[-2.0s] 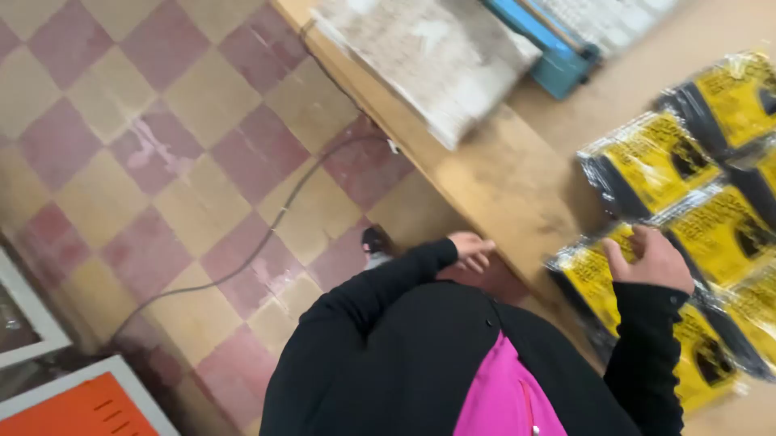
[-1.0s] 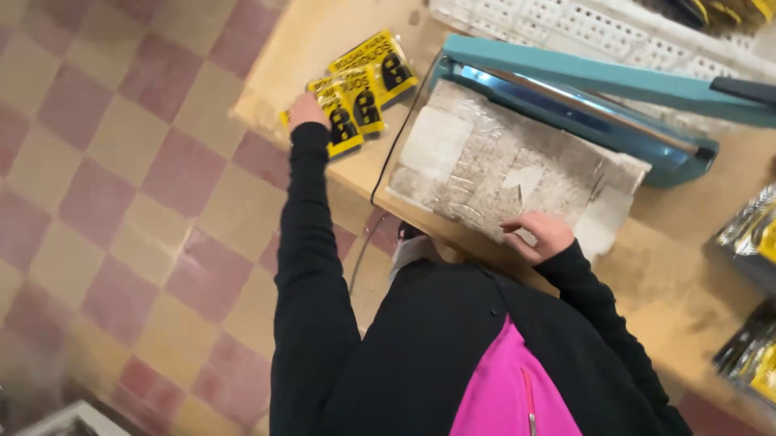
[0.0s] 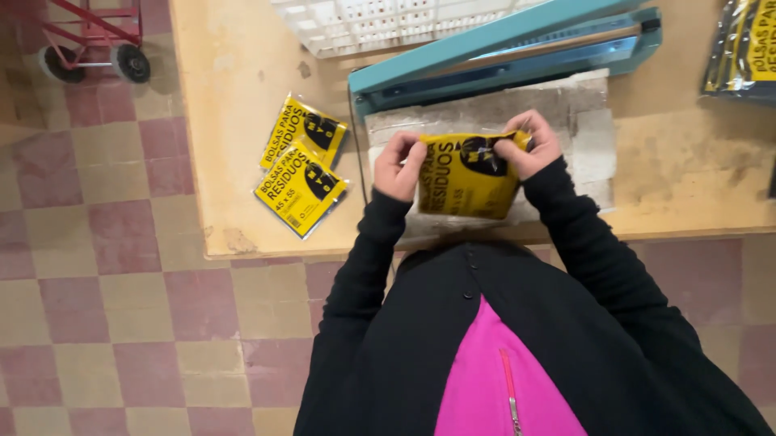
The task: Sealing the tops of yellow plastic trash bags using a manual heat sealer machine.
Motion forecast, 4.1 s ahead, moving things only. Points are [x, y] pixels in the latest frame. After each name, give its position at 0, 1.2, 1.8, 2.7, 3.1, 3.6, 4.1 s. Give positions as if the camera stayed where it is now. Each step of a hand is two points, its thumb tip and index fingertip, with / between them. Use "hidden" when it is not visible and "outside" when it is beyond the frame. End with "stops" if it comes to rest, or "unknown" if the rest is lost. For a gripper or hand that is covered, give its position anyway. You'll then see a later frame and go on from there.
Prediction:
teal heat sealer lever arm: [503, 36] [532, 44] [514, 70] [542, 60] [555, 63] [601, 25] [601, 25]
yellow trash bag packet: [469, 176] [496, 118] [502, 133] [502, 133] [502, 133] [513, 122] [537, 120]
yellow trash bag packet: [301, 190] [301, 190] [299, 200] [345, 179] [424, 200] [454, 216] [503, 214]
left hand: [425, 149]/[424, 146] [445, 93]/[435, 100] [294, 166]/[282, 156] [309, 191]/[309, 187] [379, 199]/[380, 197] [415, 215]/[413, 213] [453, 202]/[451, 197]
right hand: [498, 144]/[504, 131] [501, 38]/[528, 22] [513, 59]/[529, 45] [504, 60]/[522, 45] [506, 56]/[523, 41] [549, 83]/[552, 84] [576, 102]/[591, 83]

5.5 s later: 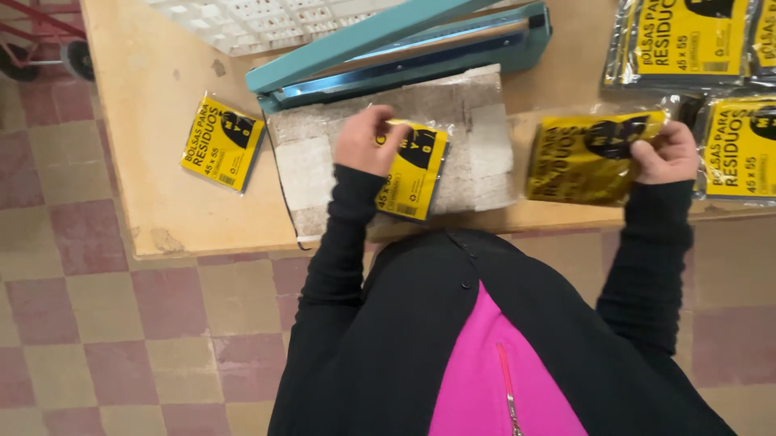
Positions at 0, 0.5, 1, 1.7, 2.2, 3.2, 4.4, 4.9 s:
teal heat sealer lever arm: [388, 30] [388, 30] [388, 30] [388, 30] [388, 30] [434, 99] [475, 41] outside
yellow trash bag packet: [590, 157] [646, 141] stops
yellow trash bag packet: [410, 170] [416, 174] [423, 189] [421, 142] [418, 129] [444, 127] [444, 127] [409, 72]
yellow trash bag packet: [223, 143] [223, 143] [223, 143] [223, 143] [223, 143] [282, 143] [323, 102] [237, 154]
left hand: [405, 126]/[391, 117] [388, 119]/[379, 121] [390, 155]/[388, 150] [373, 114]/[365, 116] [373, 102]/[362, 108] [278, 127]/[257, 121] [327, 82]/[317, 66] [207, 158]/[194, 155]
right hand: [634, 141]/[647, 138] [478, 153]/[495, 123] [474, 125]/[470, 122] [460, 82]/[460, 77] [427, 74]/[438, 80] [469, 76]/[486, 74] [504, 30]/[526, 28] [443, 25]/[456, 23]

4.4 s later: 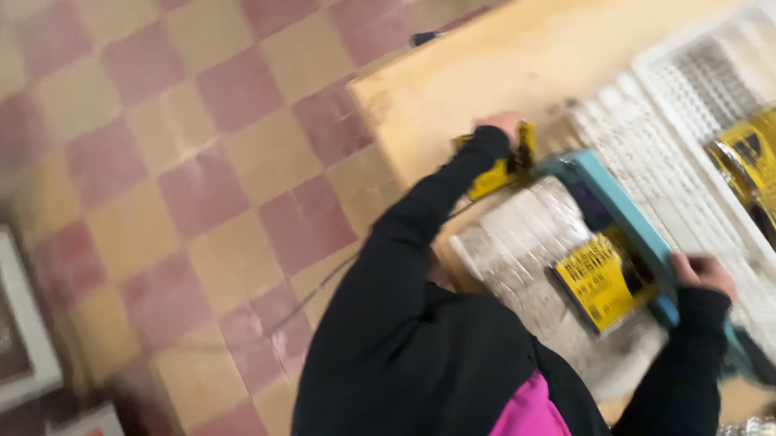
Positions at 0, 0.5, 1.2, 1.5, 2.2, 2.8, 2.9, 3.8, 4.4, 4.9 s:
teal heat sealer lever arm: [661, 254] outside outside outside outside outside outside [707, 230] [728, 232] [716, 235]
yellow trash bag packet: [604, 279] [596, 226] [637, 318] [652, 376] [667, 403] stops
yellow trash bag packet: [500, 160] [463, 202] [587, 325] [605, 343] [577, 280] [586, 253] [590, 247] [609, 258] stops
small bunch of yellow packets: hidden hidden hidden hidden hidden hidden hidden outside [682, 78] [668, 89]
left hand: [514, 145]/[518, 125] [426, 168]/[420, 157] [542, 276]/[542, 273] [564, 286]/[566, 285] [558, 221]/[558, 215] [572, 192]/[560, 189] [572, 190]/[561, 188] [769, 62]/[753, 43] [685, 67]/[659, 59] [681, 61]/[666, 45]
right hand: [673, 253]/[685, 264] [664, 233]/[669, 237] [695, 356]/[732, 354] [711, 406]/[757, 421] [639, 271]/[639, 272] [686, 248]/[690, 256] [705, 219]/[718, 238] [655, 206]/[668, 208] [673, 211]/[687, 212] [670, 215]/[685, 215]

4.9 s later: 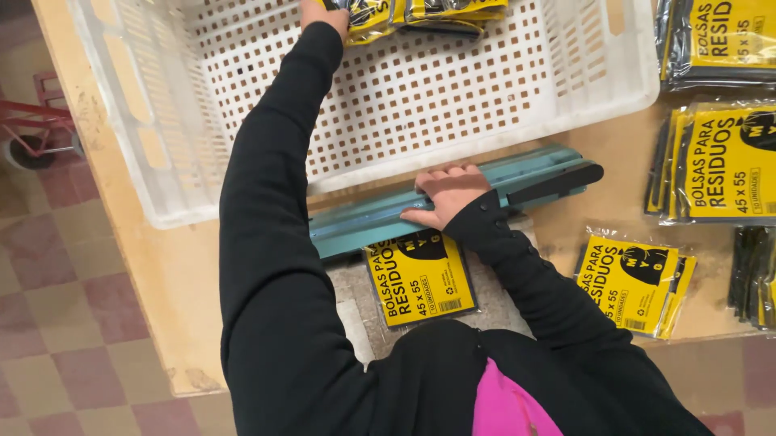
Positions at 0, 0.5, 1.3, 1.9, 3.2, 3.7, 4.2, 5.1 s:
teal heat sealer lever arm: [449, 203] [445, 227] [441, 221] [441, 221] [430, 233] [454, 185] [460, 188] [475, 196]
yellow trash bag packet: [421, 276] [421, 276] [492, 256] [626, 336] stops
small bunch of yellow packets: [366, 17] [183, 181] [259, 343] hidden [261, 367] stops
thick bunch of yellow packets: [455, 12] [455, 12] [455, 12] [455, 12] hidden hidden [174, 367] [180, 357]
left hand: outside [104, 167]/[74, 164] [265, 331]/[271, 328] [381, 66]/[357, 47] unknown
right hand: [404, 218]/[426, 189] [412, 222]/[430, 206] [532, 232]/[548, 224] [520, 295]/[550, 283] [439, 245]/[475, 150] [456, 202]/[500, 113] unknown

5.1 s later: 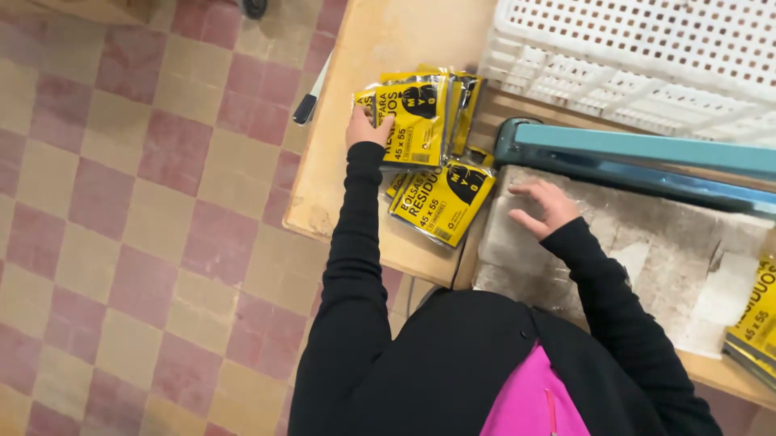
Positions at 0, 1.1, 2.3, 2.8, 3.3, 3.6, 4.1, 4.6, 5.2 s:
teal heat sealer lever arm: [679, 154] [679, 154] [679, 154] [679, 154] [654, 153] [651, 160] [655, 161] [663, 161] [671, 153]
yellow trash bag packet: [406, 121] [625, 261] [624, 207] [616, 208] stops
yellow trash bag packet: hidden [364, 117] [364, 117] [364, 117] [364, 117] [364, 117] [345, 117] [335, 125] [339, 111]
left hand: [391, 116]/[367, 109] [545, 221]/[550, 216] [562, 160]/[555, 160] [560, 157]/[552, 158] [558, 164]/[551, 165] [531, 165]/[517, 171] [324, 107]/[306, 114] [305, 121]/[302, 125] [299, 105]/[296, 111]
right hand: [514, 214]/[515, 191] [670, 234]/[659, 227] [676, 161]/[680, 160] [692, 159]/[697, 161] [627, 135]/[643, 131] [625, 145]/[637, 135] [630, 148]/[648, 141] [617, 144]/[638, 132] [624, 129]/[644, 122]

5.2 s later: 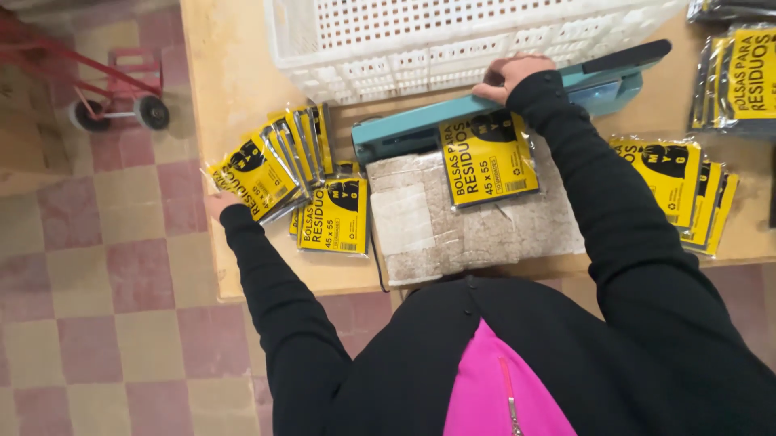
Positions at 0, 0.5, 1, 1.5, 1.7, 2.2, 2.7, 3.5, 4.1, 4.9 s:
teal heat sealer lever arm: [515, 97] [564, 55] [564, 55] [564, 55] [564, 55] [564, 55] [543, 78] [523, 100] [527, 91] [552, 51]
yellow trash bag packet: [487, 159] [510, 153] [575, 149] [697, 174] stops
yellow trash bag packet: [252, 177] [246, 185] [433, 168] [529, 180] [513, 170] [503, 142] [503, 149] [496, 155] [496, 155] [512, 137]
yellow trash bag packet: hidden [290, 160] [290, 160] [290, 160] [290, 160] [290, 160] [290, 160] [281, 173] [276, 177] [415, 173]
left hand: [217, 186]/[217, 193] [218, 172]/[206, 183] [371, 192]/[371, 185] [471, 171]/[472, 170] [459, 150]/[458, 150] [453, 120]/[440, 127] [453, 126]/[446, 133] [267, 168]/[245, 183] [243, 167]/[237, 171] [365, 184]/[365, 185]
right hand: [474, 93]/[491, 81] [529, 108]/[531, 105] [603, 129]/[625, 108] [592, 159]/[582, 133] [549, 119]/[548, 120] [539, 90]/[548, 91] [493, 75]/[513, 68] [494, 95]/[511, 80] [480, 88]/[500, 73] [530, 119]/[551, 101]

